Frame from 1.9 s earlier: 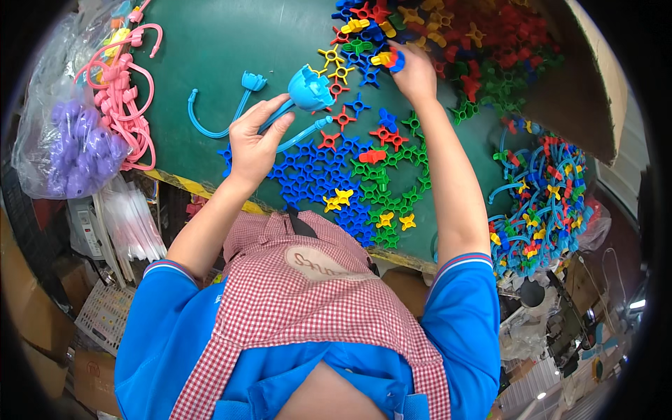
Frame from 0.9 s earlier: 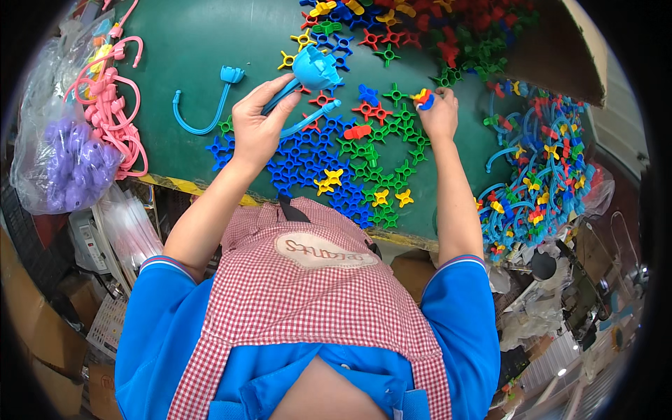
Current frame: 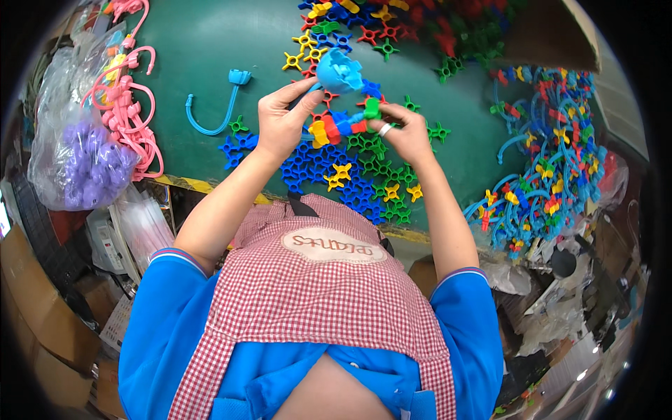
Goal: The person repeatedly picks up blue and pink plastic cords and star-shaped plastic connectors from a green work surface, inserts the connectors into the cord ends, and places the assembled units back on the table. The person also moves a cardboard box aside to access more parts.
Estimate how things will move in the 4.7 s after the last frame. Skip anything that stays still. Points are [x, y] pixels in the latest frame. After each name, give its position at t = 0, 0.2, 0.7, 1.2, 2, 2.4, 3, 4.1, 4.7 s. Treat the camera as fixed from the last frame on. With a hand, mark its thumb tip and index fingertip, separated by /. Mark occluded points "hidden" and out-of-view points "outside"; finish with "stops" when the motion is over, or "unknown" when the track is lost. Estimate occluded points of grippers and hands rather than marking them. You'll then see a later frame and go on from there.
blue plastic cord with tulip end: [320, 84] [336, 81] hidden hidden hidden hidden hidden hidden hidden
blue plastic cord with tulip end: [229, 111] [229, 111] [226, 103] [222, 87] [232, 81] [277, 87] [294, 87] hidden hidden
stack of colored star connectors: [338, 127] [348, 139] hidden hidden hidden hidden hidden hidden hidden
stack of colored star connectors: hidden hidden hidden [388, 106] [324, 57] [353, 84] [342, 145] hidden hidden
left hand: [322, 98]/[322, 81] [337, 96]/[346, 85] [247, 103]/[224, 84] [225, 95]/[221, 89] [242, 82]/[241, 76] [286, 96]/[290, 86] [281, 86]/[312, 81] [197, 108]/[175, 91] [254, 39]/[231, 12]
right hand: [370, 125]/[374, 109] [377, 138]/[378, 122] [471, 118]/[477, 114] [393, 111]/[395, 97] [317, 68]/[322, 65] [338, 93]/[344, 90] [379, 123]/[375, 117] [412, 171]/[431, 166] [476, 113]/[499, 114]

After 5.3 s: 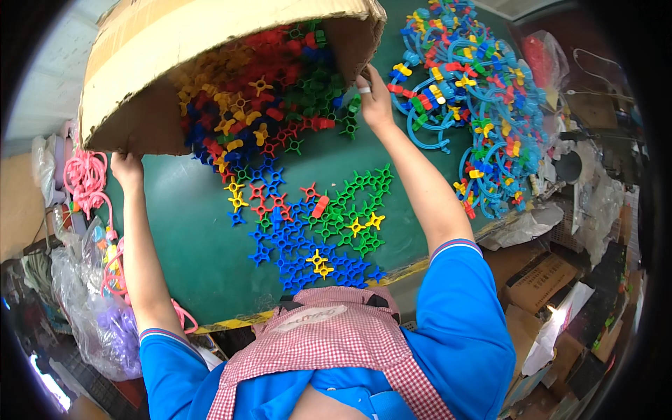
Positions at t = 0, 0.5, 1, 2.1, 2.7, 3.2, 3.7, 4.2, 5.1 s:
cardboard box: [226, 68] [265, 150] stops
large bunch of pink cords: [86, 176] [86, 176] [86, 176] [86, 176] [124, 186] [181, 241] stops
small bunch of pink cords: [102, 105] [102, 105] [102, 105] [102, 105] [102, 105] [105, 105] [140, 197] [154, 213] [154, 213]
pink plastic cord with tulip end: hidden hidden hidden hidden [71, 143] [71, 143] [71, 143] [86, 124] [212, 301]
left hand: [133, 138]/[131, 134] [278, 231]/[257, 201] [272, 269]/[279, 239] [129, 160]/[105, 155] [145, 199]/[139, 168] [124, 95]/[106, 88] [141, 216]/[147, 208] [102, 136]/[98, 135] [201, 305]/[203, 292]
right hand: [359, 78]/[364, 63] [346, 207]/[350, 181] [308, 234]/[312, 206] [267, 161]/[269, 140] [272, 150]/[283, 127] [332, 164]/[338, 153] [297, 150]/[303, 138] [331, 169]/[336, 158] [263, 240]/[260, 210]

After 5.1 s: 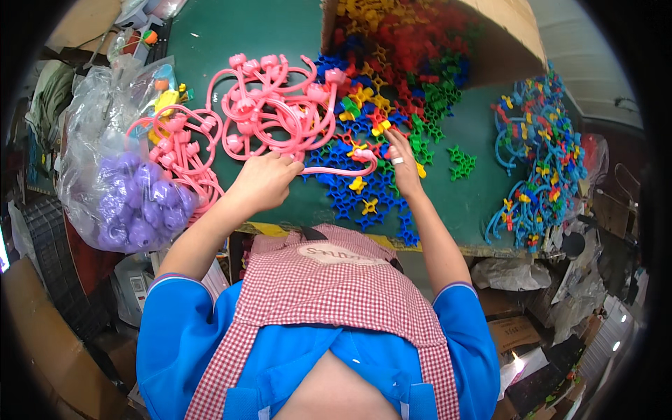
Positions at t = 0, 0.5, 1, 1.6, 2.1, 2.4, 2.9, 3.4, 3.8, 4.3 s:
pink plastic cord with tulip end: [334, 171] [387, 189] [360, 136] [363, 137] [356, 134] [353, 130] [351, 131] [348, 132] [356, 135] [356, 137]
stack of green, yellow and red star connectors: hidden hidden hidden [422, 170] [394, 146] [397, 160] [392, 146] [398, 158] [386, 164] [403, 157]
left hand: [285, 181]/[297, 168] [370, 166]/[329, 124] [347, 149]/[350, 144] [347, 147]/[351, 145] [345, 142]/[347, 141] [340, 141]/[344, 139] unknown
right hand: [384, 151]/[389, 127] [428, 169]/[418, 179] [428, 174]/[432, 162] [415, 174]/[420, 161] [391, 152]/[395, 140] [395, 162]/[395, 151] [385, 156]/[394, 139] [407, 160]/[401, 149] [390, 167]/[386, 159] [395, 165]/[398, 155]

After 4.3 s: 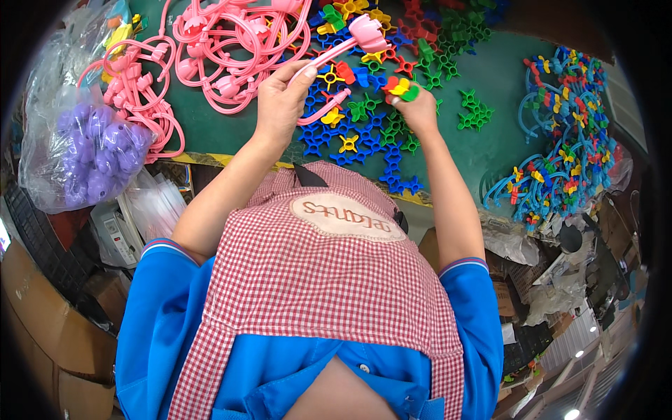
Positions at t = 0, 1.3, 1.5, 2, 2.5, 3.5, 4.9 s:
pink plastic cord with tulip end: [323, 58] [324, 67] [358, 87] [485, 153] [489, 160] stops
stack of green, yellow and red star connectors: [401, 89] [335, 106] [337, 127] [507, 163] stops
blue star connector: hidden [381, 88] [361, 118] [474, 179] stops
pink plastic cord with tulip end: hidden hidden hidden hidden hidden [242, 14] [297, 27]
stack of green, yellow and red star connectors: hidden hidden hidden hidden hidden [403, 127] [406, 54]
left hand: [312, 66]/[319, 66] [298, 67]/[309, 74] [333, 81]/[336, 96] [356, 135]/[373, 109] [327, 129]/[358, 113] [236, 0]/[234, 3] [271, 37]/[282, 36]
right hand: [390, 96]/[397, 85] [381, 95]/[388, 82] [362, 131]/[364, 118] [478, 182]/[472, 183] [409, 89]/[426, 75] [404, 135]/[412, 123] [399, 63]/[400, 55]

